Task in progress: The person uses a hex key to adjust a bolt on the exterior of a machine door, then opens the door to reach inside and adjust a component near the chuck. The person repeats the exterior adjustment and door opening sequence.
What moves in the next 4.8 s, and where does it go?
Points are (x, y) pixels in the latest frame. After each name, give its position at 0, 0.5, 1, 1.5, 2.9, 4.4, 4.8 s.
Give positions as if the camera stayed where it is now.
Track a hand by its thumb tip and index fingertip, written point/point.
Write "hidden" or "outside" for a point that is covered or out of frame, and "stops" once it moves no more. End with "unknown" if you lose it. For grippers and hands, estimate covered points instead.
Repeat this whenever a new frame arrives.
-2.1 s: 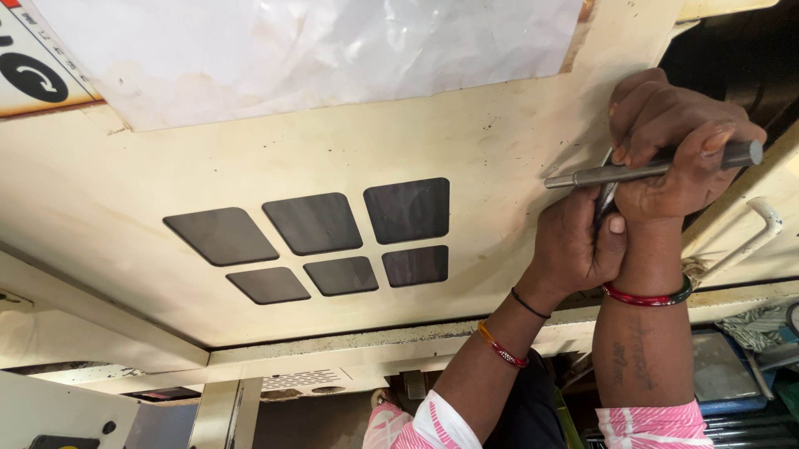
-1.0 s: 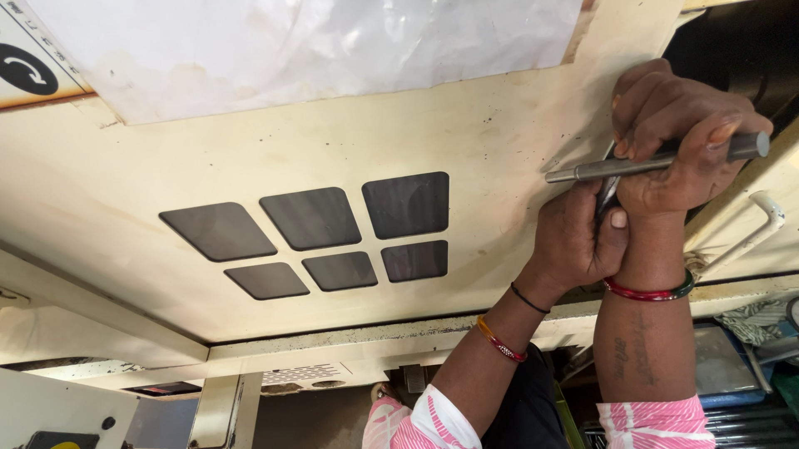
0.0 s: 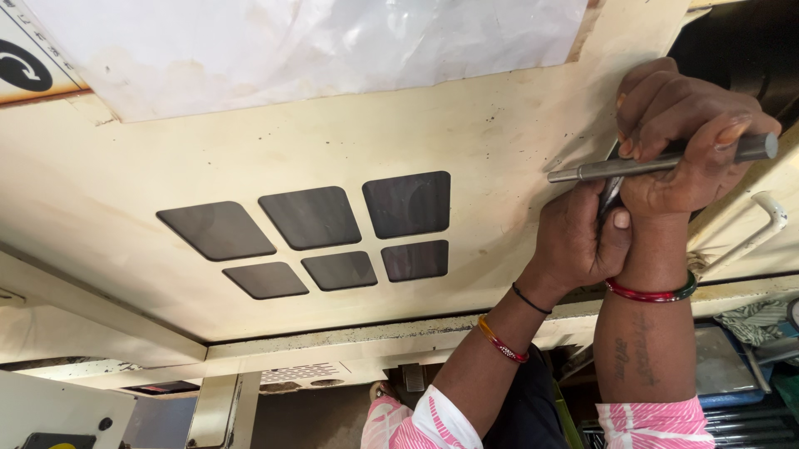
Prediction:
right hand: (728, 113)/(657, 147) (733, 111)/(656, 156) (739, 120)/(650, 156) (745, 117)/(651, 155) (715, 117)/(644, 152) (732, 127)/(647, 155) (735, 124)/(651, 155)

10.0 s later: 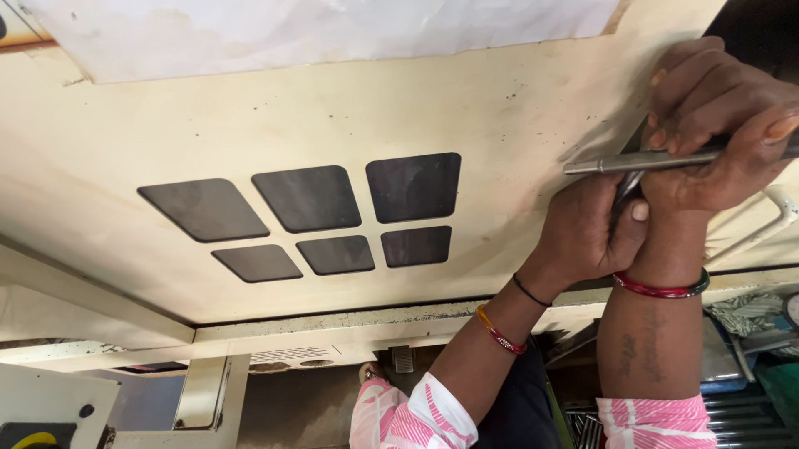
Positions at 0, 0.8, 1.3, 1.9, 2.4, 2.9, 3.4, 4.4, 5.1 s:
right hand: (781, 123)/(684, 151) (785, 117)/(687, 148) (792, 110)/(684, 148) (785, 114)/(684, 147) stops

